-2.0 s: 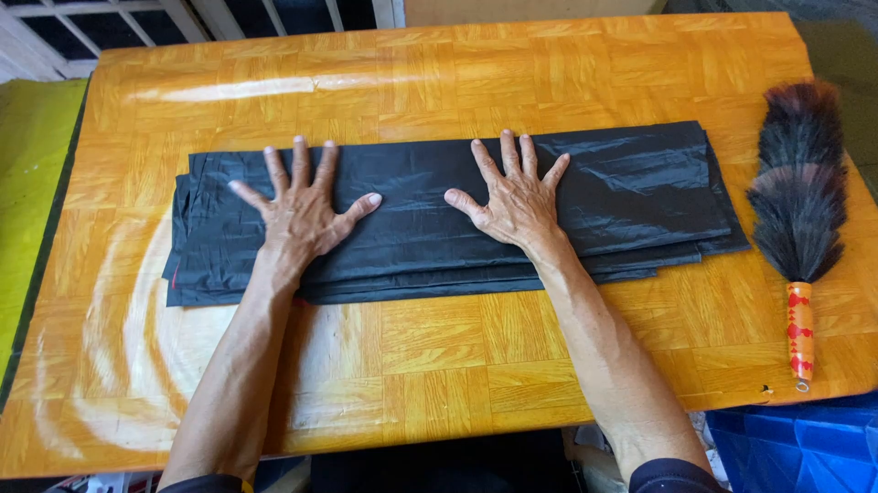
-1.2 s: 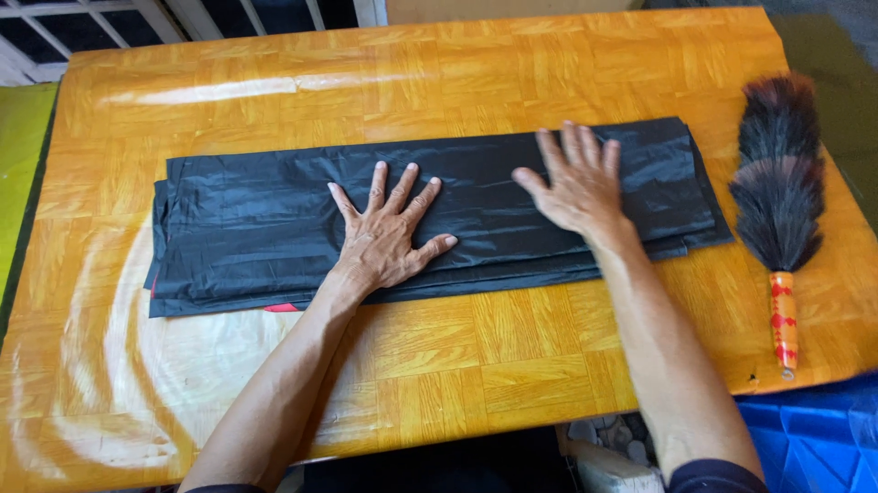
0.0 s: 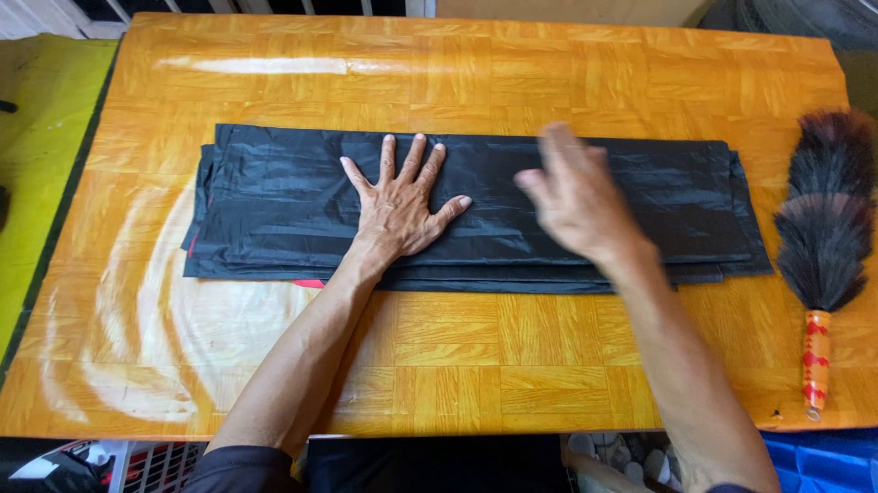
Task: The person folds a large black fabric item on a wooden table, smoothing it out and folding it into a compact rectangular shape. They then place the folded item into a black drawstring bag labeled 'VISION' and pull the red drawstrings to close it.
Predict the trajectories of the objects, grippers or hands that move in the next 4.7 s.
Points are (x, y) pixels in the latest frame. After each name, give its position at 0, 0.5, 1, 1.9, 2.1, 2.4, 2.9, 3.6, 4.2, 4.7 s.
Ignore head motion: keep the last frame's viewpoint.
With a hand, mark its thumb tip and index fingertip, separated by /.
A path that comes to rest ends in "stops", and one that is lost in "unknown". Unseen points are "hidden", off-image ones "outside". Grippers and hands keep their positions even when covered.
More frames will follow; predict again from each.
left hand: (469, 199)/(443, 150) (467, 199)/(443, 150) (472, 197)/(444, 149) (432, 176)/(418, 142) (398, 156)/(361, 131) (364, 146)/(309, 123) (358, 158)/(255, 122) (459, 259)/(422, 183) (464, 260)/(423, 183) (467, 260)/(425, 182)
right hand: (524, 171)/(537, 135) (476, 186)/(503, 144) (614, 164)/(657, 142) (430, 172)/(437, 143) (422, 177)/(437, 145) (408, 188)/(436, 145) (404, 194)/(437, 146) (426, 177)/(441, 133) (556, 227)/(581, 183) (693, 214)/(715, 201)

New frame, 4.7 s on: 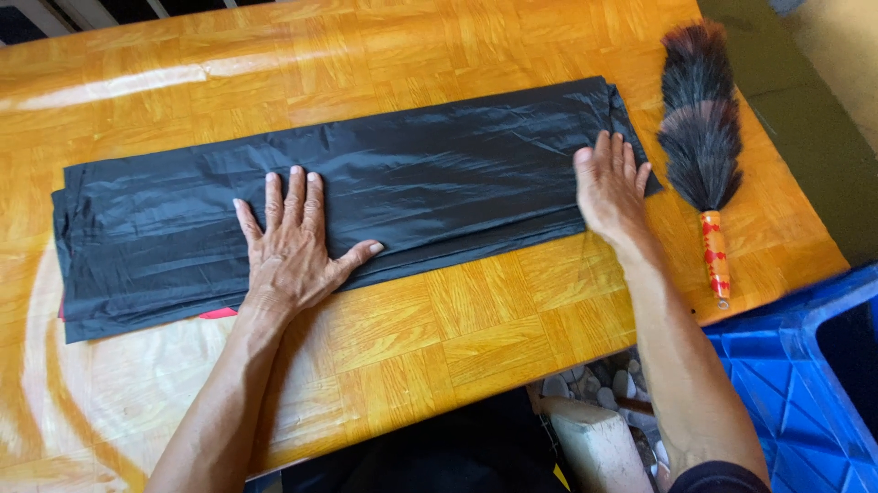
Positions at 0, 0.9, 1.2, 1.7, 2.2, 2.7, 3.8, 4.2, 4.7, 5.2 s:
large black fabric: (365, 201) (365, 201) (365, 201) (365, 201) (365, 201) (365, 201) (341, 241) (350, 242) (366, 248) (358, 248)
left hand: (380, 246)/(317, 177) (317, 231)/(275, 186) (243, 244)/(191, 203) (163, 242)/(68, 220) (355, 211)/(334, 171) (403, 258)/(385, 215) (390, 266)/(371, 273) (398, 262)/(384, 275) (367, 281)/(356, 279) (361, 296)/(352, 276)
right hand: (583, 150)/(603, 134) (327, 205)/(325, 161) (320, 211)/(324, 164) (313, 216)/(319, 164) (350, 180)/(347, 143) (354, 149)/(342, 107) (388, 249)/(388, 247) (394, 251)/(391, 253) (399, 270)/(383, 268) (400, 270)/(387, 263)

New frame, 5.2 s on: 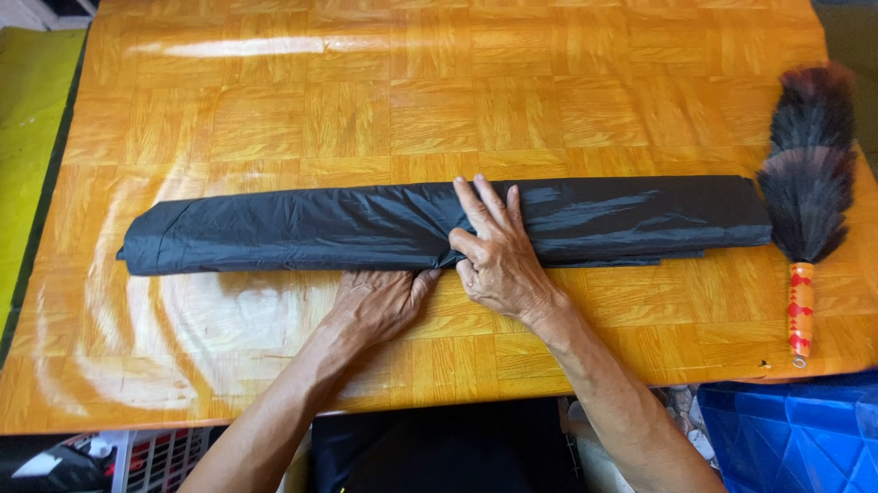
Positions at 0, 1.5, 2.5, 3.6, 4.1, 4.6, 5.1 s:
large black fabric: (447, 226) (446, 221) (457, 195) (453, 210) (458, 209) (460, 212) (466, 213)
left hand: (430, 275)/(422, 255) (421, 274)/(411, 242) (434, 232)/(419, 215) (434, 231)/(416, 199) (426, 231)/(409, 194) (424, 234)/(392, 195) (333, 186)/(333, 182)
right hand: (471, 257)/(461, 248) (408, 239)/(418, 176) (456, 174)/(458, 145) (461, 216)/(456, 197) (468, 209)/(426, 177) (465, 221)/(426, 188) (462, 220)/(426, 192)

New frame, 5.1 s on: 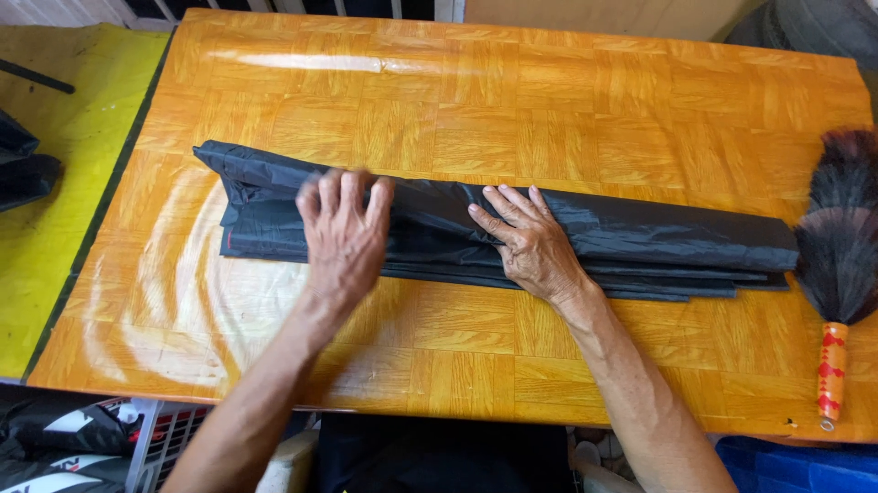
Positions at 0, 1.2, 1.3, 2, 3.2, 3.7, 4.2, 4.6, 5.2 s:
large black fabric: (501, 234) (502, 237) (502, 238) (502, 235) (501, 210) (493, 254) (492, 252) (488, 254) (501, 206)
left hand: (384, 194)/(384, 191) (345, 231)/(353, 225) (343, 222)/(351, 225) (349, 200)/(357, 199) (423, 132)/(416, 134) (421, 200)/(417, 181) (427, 216)/(416, 206) (423, 302)/(436, 286) (422, 93)/(439, 70)
right hand: (497, 240)/(467, 209) (510, 238)/(470, 214) (511, 238)/(470, 214) (512, 239)/(471, 209) (537, 195)/(539, 167) (533, 251)/(531, 216) (572, 310)/(542, 283) (563, 291)/(550, 289) (593, 96)/(588, 45)

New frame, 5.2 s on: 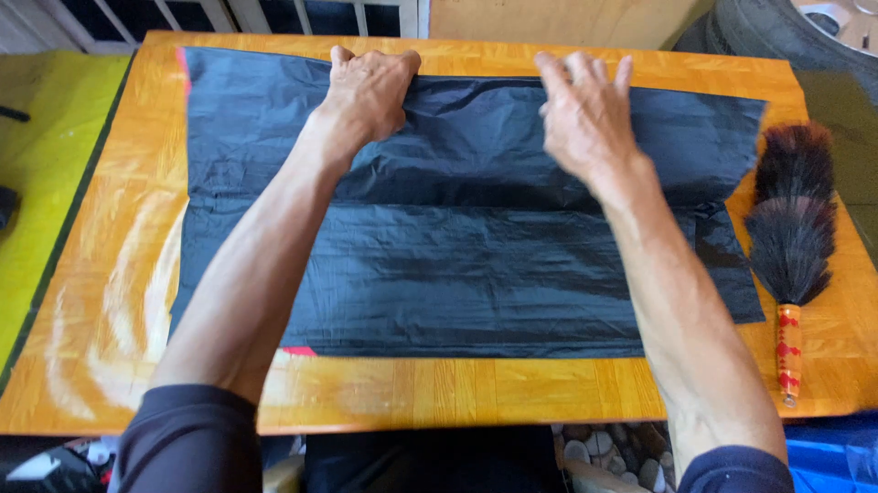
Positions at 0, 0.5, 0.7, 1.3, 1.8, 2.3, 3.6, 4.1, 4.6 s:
large black fabric: (469, 212) (464, 211) (464, 211) (464, 211) (464, 211) (464, 211) (460, 212) (438, 226) (437, 229)
left hand: (387, 107)/(402, 85) (430, 122)/(425, 62) (459, 189)/(455, 148) (453, 203)/(445, 154) (405, 216)/(404, 186) (337, 212)/(318, 172) (340, 319)/(371, 286) (407, 242)/(403, 197) (416, 243)/(410, 195)
right hand: (549, 104)/(540, 56) (473, 230)/(474, 186) (470, 228)/(474, 187) (546, 228)/(567, 193) (548, 263)/(562, 224) (622, 260)/(647, 222) (602, 315)/(577, 295) (716, 201)/(721, 183) (667, 168)/(672, 158)

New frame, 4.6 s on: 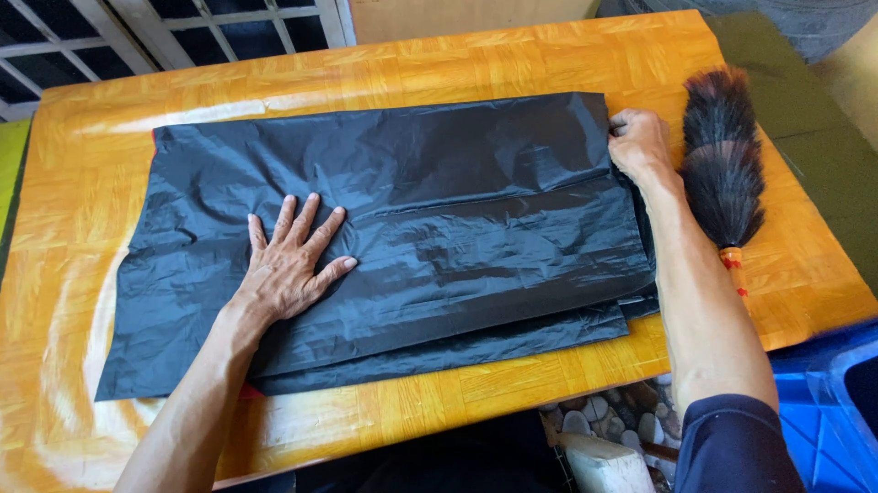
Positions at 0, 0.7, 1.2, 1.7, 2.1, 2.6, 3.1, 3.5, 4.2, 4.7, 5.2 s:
large black fabric: (384, 238) (389, 244) (389, 244) (389, 244) (389, 244) (389, 244) (389, 244) (399, 239) (399, 223) (389, 203) (385, 187)
left hand: (356, 259)/(344, 211) (357, 260)/(345, 211) (364, 269)/(347, 209) (355, 282)/(330, 211) (240, 202)/(192, 178) (246, 164)/(193, 138) (333, 303)/(333, 291) (295, 391)/(315, 332) (253, 320)/(240, 323) (262, 268)/(265, 243) (269, 228)/(268, 201)
right hand: (599, 135)/(602, 125) (570, 201)/(595, 165) (607, 186)/(615, 162) (436, 269)/(448, 211) (439, 277)/(445, 215) (439, 277)/(443, 215) (469, 383)/(436, 292) (533, 328)/(493, 307) (589, 274)/(592, 249) (579, 207)/(594, 174) (570, 192)/(590, 186)

